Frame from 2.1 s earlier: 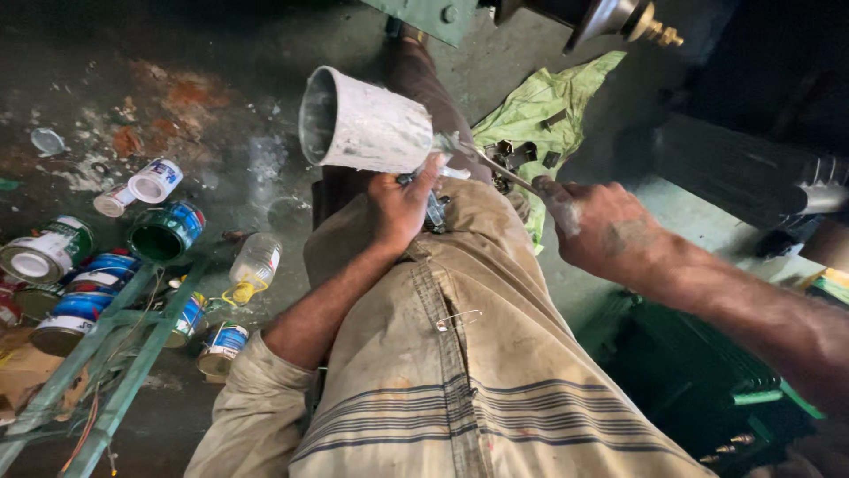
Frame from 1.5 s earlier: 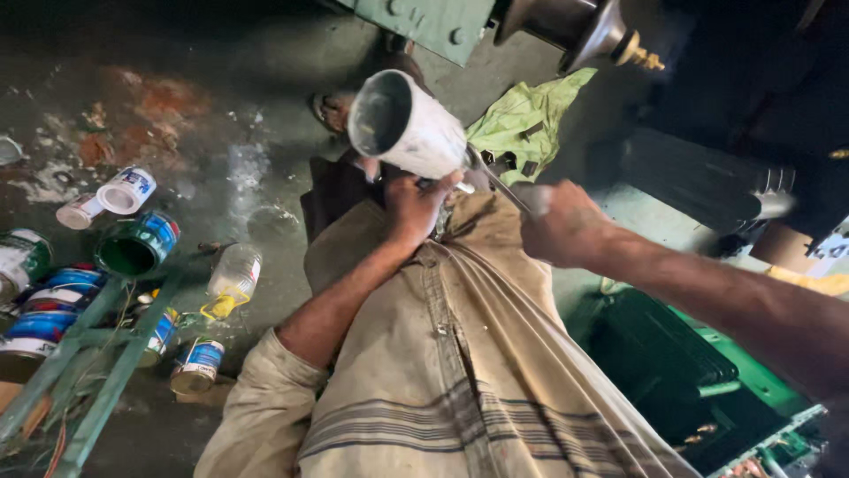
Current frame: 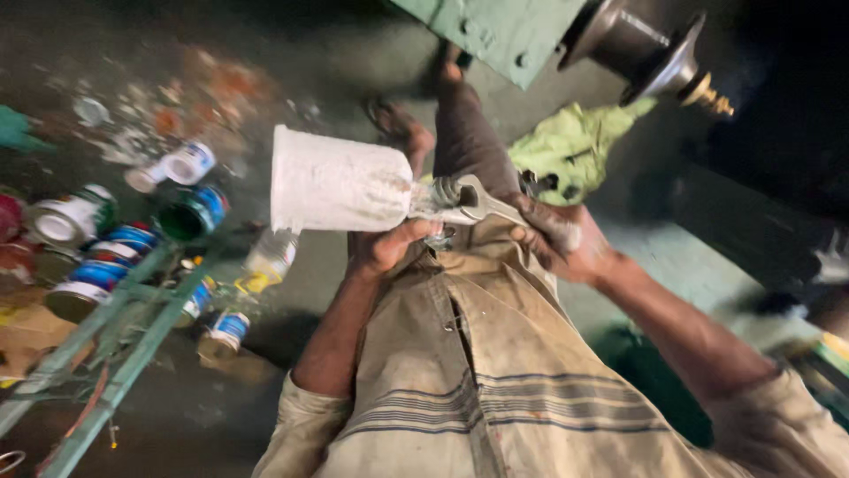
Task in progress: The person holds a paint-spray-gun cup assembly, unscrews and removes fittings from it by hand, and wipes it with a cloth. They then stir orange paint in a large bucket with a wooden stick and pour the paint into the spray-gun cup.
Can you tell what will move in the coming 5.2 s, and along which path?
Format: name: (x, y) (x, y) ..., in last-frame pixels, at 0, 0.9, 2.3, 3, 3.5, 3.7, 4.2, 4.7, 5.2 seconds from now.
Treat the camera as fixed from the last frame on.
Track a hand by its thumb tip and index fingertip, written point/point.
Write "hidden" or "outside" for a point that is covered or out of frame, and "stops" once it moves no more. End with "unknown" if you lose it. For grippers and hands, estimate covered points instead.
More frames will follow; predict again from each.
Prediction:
paint-crusted spray gun with open cup: (369, 190) (319, 92) (319, 121) (287, 169) (279, 113) (296, 59) (262, 145) (168, 123) (228, 109)
steel open-ended wrench: (511, 215) (430, 120) (428, 127) outside stops
left hand: (426, 222)/(433, 201) (340, 159)/(384, 118) (321, 206)/(372, 163) (334, 175)/(314, 133) (354, 147)/(342, 111) (314, 118)/(358, 112) (270, 179)/(280, 151) (264, 172)/(277, 152) (242, 150)/(291, 145)
right hand: (514, 229)/(513, 197) (457, 92)/(429, 76) (416, 71)/(368, 99) (408, 26)/(414, 30) (365, 50)/(404, 89) (341, 101)/(371, 89) (290, 55)/(311, 94) (238, 113)/(292, 124) (267, 181)/(297, 150)

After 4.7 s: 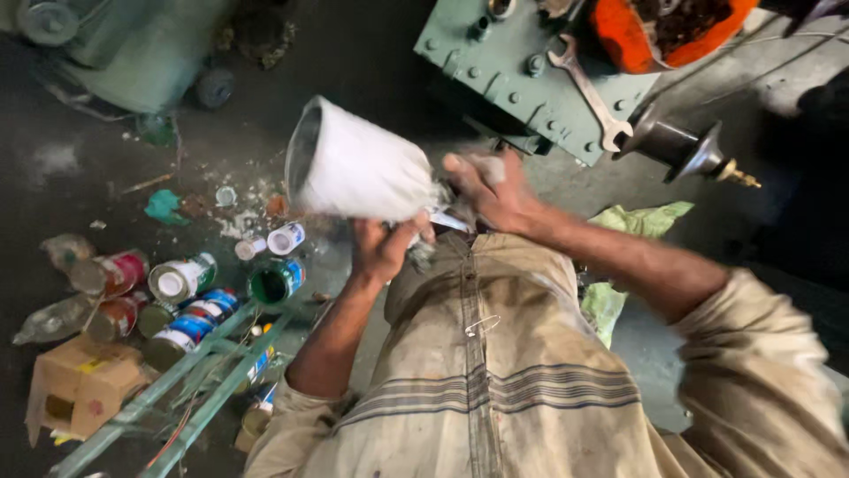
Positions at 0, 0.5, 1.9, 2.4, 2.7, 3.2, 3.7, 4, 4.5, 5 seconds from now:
paint-crusted spray gun with open cup: (382, 179) (422, 171) (454, 148) (478, 129) (466, 133) (452, 123) (456, 124) (447, 128) (442, 127) (432, 133)
small metal spray nozzle: hidden hidden hidden hidden (556, 172) (561, 163) (538, 180) (543, 170) (525, 177) (544, 163)
left hand: (425, 216)/(432, 206) (414, 201)/(439, 203) (450, 206)/(465, 191) (491, 197)/(498, 182) (482, 194)/(494, 175) (485, 190)/(487, 159) (487, 188)/(488, 159) (479, 188)/(478, 163) (476, 186)/(472, 157) (470, 193)/(468, 163)
right hand: (441, 169)/(457, 182) (451, 209)/(473, 191) (536, 239)/(516, 208) (552, 188)/(559, 179) (559, 195)/(564, 155) (554, 189)/(559, 149) (531, 191)/(531, 171) (532, 188)/(536, 159) (520, 183)/(515, 172) (525, 199)/(523, 165)

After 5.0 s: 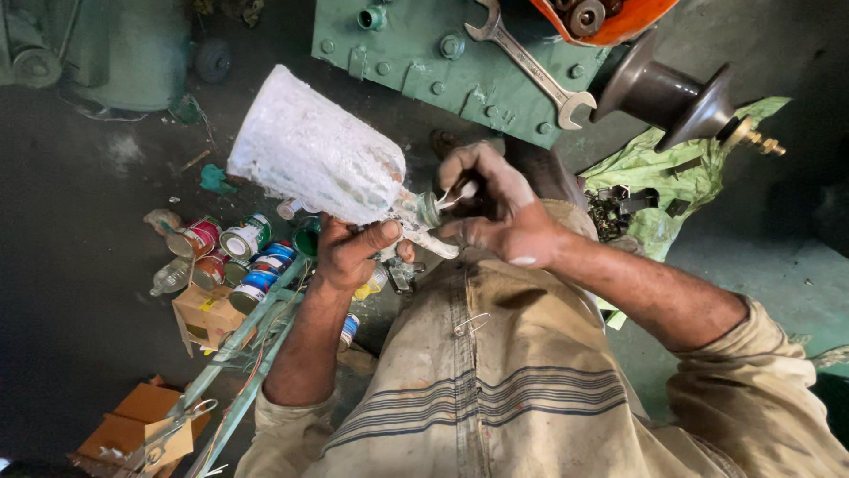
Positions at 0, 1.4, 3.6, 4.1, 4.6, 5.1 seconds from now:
paint-crusted spray gun with open cup: (342, 169) (227, 227) (255, 213) (246, 179) (215, 178) (266, 217)
small metal spray nozzle: (468, 190) (416, 204) (395, 41) stops
beige cloth rag: hidden hidden hidden hidden (435, 159) (345, 211)
left hand: (394, 229)/(395, 188) (268, 280)/(293, 243) (316, 242)/(318, 232) (292, 210)/(291, 210) (265, 198)/(256, 176) (311, 241)/(314, 234)
right hand: (459, 224)/(452, 187) (425, 219)/(404, 195) unknown

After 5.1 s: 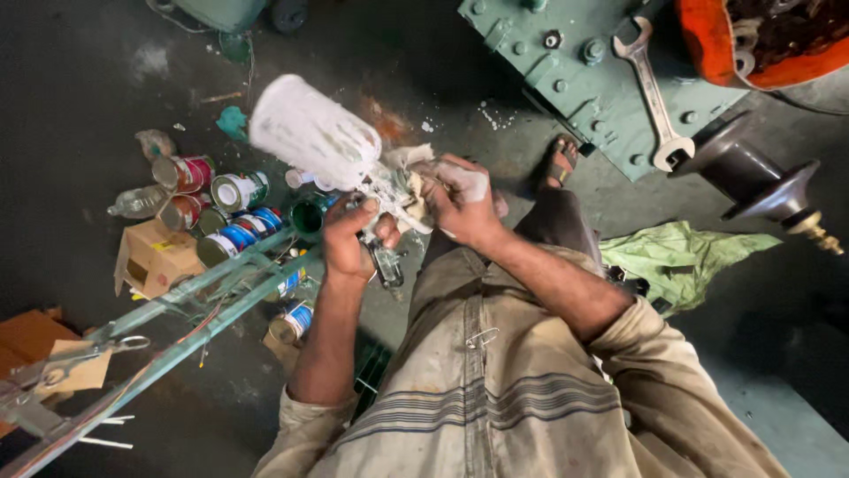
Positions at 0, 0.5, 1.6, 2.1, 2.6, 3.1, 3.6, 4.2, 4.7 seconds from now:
paint-crusted spray gun with open cup: (338, 153) (260, 168) (310, 213) (331, 195) (333, 179) (380, 158) (398, 153) (460, 186) (464, 205)
beige cloth rag: (415, 179) (490, 203) (545, 229) outside stops
left hand: (372, 195)/(376, 190) (333, 221)/(332, 205) (350, 276)/(382, 242) (367, 276)/(404, 240) (371, 260)/(403, 227) (413, 218)/(421, 177) (399, 232)/(405, 210) (428, 253)/(437, 231) (429, 264)/(439, 243)
right hand: (422, 178)/(408, 164) (494, 176)/(482, 177) (561, 243)/(556, 225) (648, 73)/(669, 21) (701, 169)/(692, 140) (470, 248)/(467, 180) (469, 271)/(440, 232) (480, 260)/(468, 240) (487, 286)/(470, 261)

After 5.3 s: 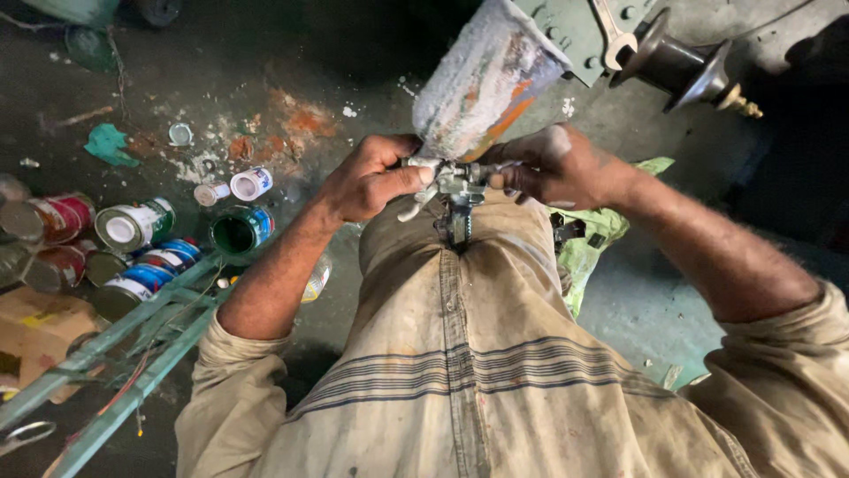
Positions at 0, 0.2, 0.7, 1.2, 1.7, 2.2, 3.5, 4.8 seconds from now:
paint-crusted spray gun with open cup: (471, 109) (476, 115) (482, 123) (492, 127) (513, 65) outside outside outside
left hand: (425, 176)/(441, 170) (427, 179)/(443, 172) (429, 182)/(445, 172) (439, 177)/(452, 172) (477, 114)/(491, 113) outside (440, 246)/(440, 251) (456, 226)/(432, 205)
right hand: (491, 181)/(481, 167) (496, 185)/(485, 181) (504, 198)/(492, 188) (510, 196)/(504, 189) (538, 137)/(535, 129) outside outside outside

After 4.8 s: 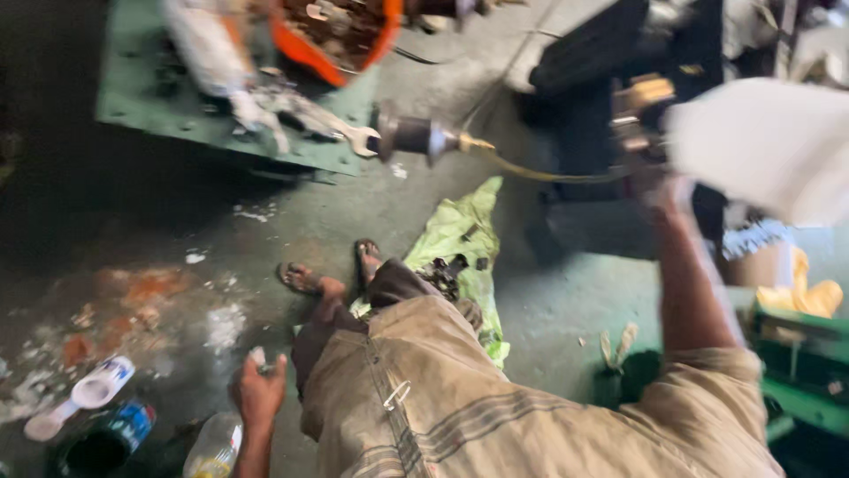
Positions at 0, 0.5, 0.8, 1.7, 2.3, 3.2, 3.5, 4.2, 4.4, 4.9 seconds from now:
spray gun with white red-dotted lidded cup: (743, 143) (367, 295) (165, 428) outside outside outside outside outside outside outside
left hand: (297, 341)/(267, 331) (416, 310)/(391, 280) (278, 346)/(249, 330) outside outside outside outside outside outside outside
right hand: (678, 113)/(661, 91) (360, 305)/(337, 299) (230, 451)/(200, 418) (345, 357)/(341, 344) (210, 363)/(209, 357) outside outside outside outside outside

